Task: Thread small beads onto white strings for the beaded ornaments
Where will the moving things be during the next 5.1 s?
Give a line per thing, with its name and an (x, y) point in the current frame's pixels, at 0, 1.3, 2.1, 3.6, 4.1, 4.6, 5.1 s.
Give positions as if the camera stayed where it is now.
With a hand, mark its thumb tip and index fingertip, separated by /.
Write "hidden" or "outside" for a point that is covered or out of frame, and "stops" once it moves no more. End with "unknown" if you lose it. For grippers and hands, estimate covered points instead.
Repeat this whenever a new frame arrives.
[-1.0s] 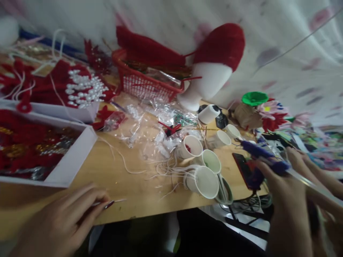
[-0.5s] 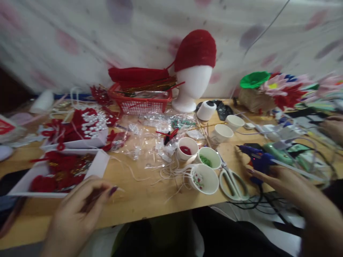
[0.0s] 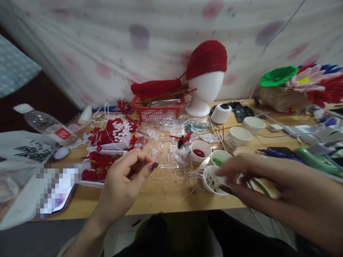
white string: (161, 166) (187, 183) (185, 183) (182, 171) (190, 174) (191, 164) (151, 153)
left hand: (153, 161)/(151, 168) (183, 182)/(183, 183) (182, 181)/(181, 184) (169, 160)/(165, 169) (189, 169)/(182, 177) (170, 155)/(162, 164) (145, 147)/(146, 156)
right hand: (220, 187)/(216, 182) (190, 175)/(185, 185) (191, 178)/(188, 188) (200, 170)/(198, 173) (197, 171)/(192, 175) (223, 161)/(221, 175) (146, 161)/(147, 144)

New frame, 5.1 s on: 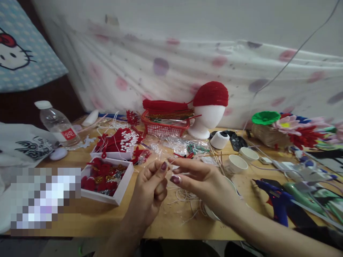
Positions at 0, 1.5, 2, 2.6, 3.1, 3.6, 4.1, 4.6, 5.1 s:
white string: (173, 169) (192, 194) (168, 189) (189, 191) (195, 191) (192, 191) (189, 190) (186, 189) (182, 190)
green bead: hidden hidden hidden hidden hidden hidden hidden (211, 163) (180, 186)
right hand: (170, 177)/(167, 160) (195, 193)/(199, 208) (169, 190)/(164, 196) (193, 194)/(190, 193) (210, 197)/(195, 197) (158, 198)/(156, 201) (156, 198)/(152, 196) (185, 196)/(189, 193) (183, 195)/(185, 192)

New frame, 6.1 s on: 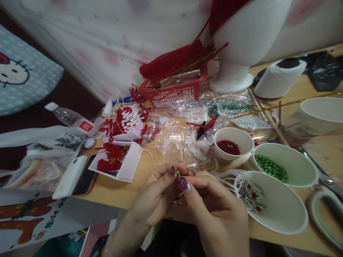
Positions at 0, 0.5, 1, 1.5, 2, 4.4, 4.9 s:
white string: (180, 178) (173, 181) (171, 179) (167, 178) (147, 156) hidden hidden
green bead: (178, 173) (172, 179) hidden hidden hidden hidden hidden
left hand: (180, 168)/(184, 172) (176, 173)/(176, 173) (172, 173)/(169, 175) (160, 164)/(158, 174) unknown
right hand: (182, 182)/(175, 185) (177, 184)/(170, 182) (177, 184)/(168, 181) (175, 183)/(168, 185) (179, 195)/(174, 194) unknown

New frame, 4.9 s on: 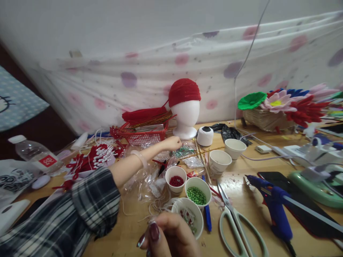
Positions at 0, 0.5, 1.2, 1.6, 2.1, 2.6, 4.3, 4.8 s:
white string: hidden (141, 221) (137, 209) (134, 212) (131, 215) (131, 215) (96, 198) (103, 187)
silvery white bead: hidden hidden (135, 204) (132, 208) (130, 214) hidden hidden hidden
left hand: (187, 146)/(184, 145) (158, 169)/(153, 180) (140, 197)/(144, 206) (135, 206)/(140, 207) (130, 207)/(139, 209) (129, 208)/(134, 207) (47, 173)/(44, 174) (63, 167)/(66, 167)

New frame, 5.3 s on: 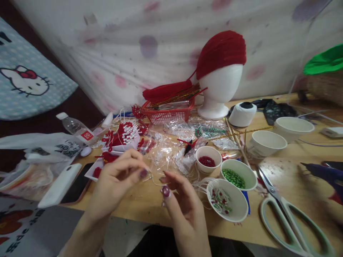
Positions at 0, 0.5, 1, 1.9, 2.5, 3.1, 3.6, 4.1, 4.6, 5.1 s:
white string: (155, 182) (166, 185) (168, 188) (166, 190) (172, 188) (171, 193) (177, 189) stops
red bead: hidden hidden hidden hidden hidden (172, 179) (175, 184) stops
left hand: (148, 168)/(148, 173) (170, 169)/(171, 176) (202, 156)/(202, 160) (204, 158)/(202, 162) (212, 151)/(210, 155) (181, 165)/(163, 191) (181, 169)/(164, 193) (179, 172)/(164, 196) (179, 170)/(166, 197) (179, 170)/(162, 198)
right hand: (166, 187)/(166, 172) (167, 193)/(164, 192) (170, 197)/(167, 194) (169, 197)/(166, 197) (174, 195)/(170, 194) (173, 199)/(171, 205) (178, 194)/(177, 202) stops

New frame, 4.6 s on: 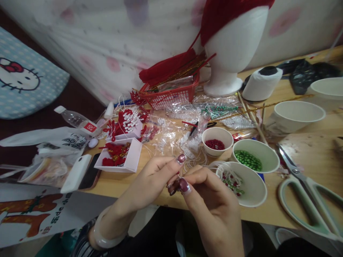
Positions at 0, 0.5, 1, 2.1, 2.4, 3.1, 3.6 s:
white string: (180, 177) (179, 177) (180, 177) (180, 176) (179, 176) (174, 176) (171, 175)
left hand: (183, 156)/(170, 184) (183, 155)/(165, 186) (187, 161)/(166, 187) (186, 159)/(175, 187) (182, 158)/(169, 184) (179, 163)/(166, 185) (174, 162)/(163, 179)
right hand: (183, 180)/(181, 190) (182, 180)/(182, 192) (181, 180)/(180, 191) (181, 178)/(180, 188) (180, 178)/(180, 187) (175, 177)/(174, 185) (172, 180)/(167, 179)

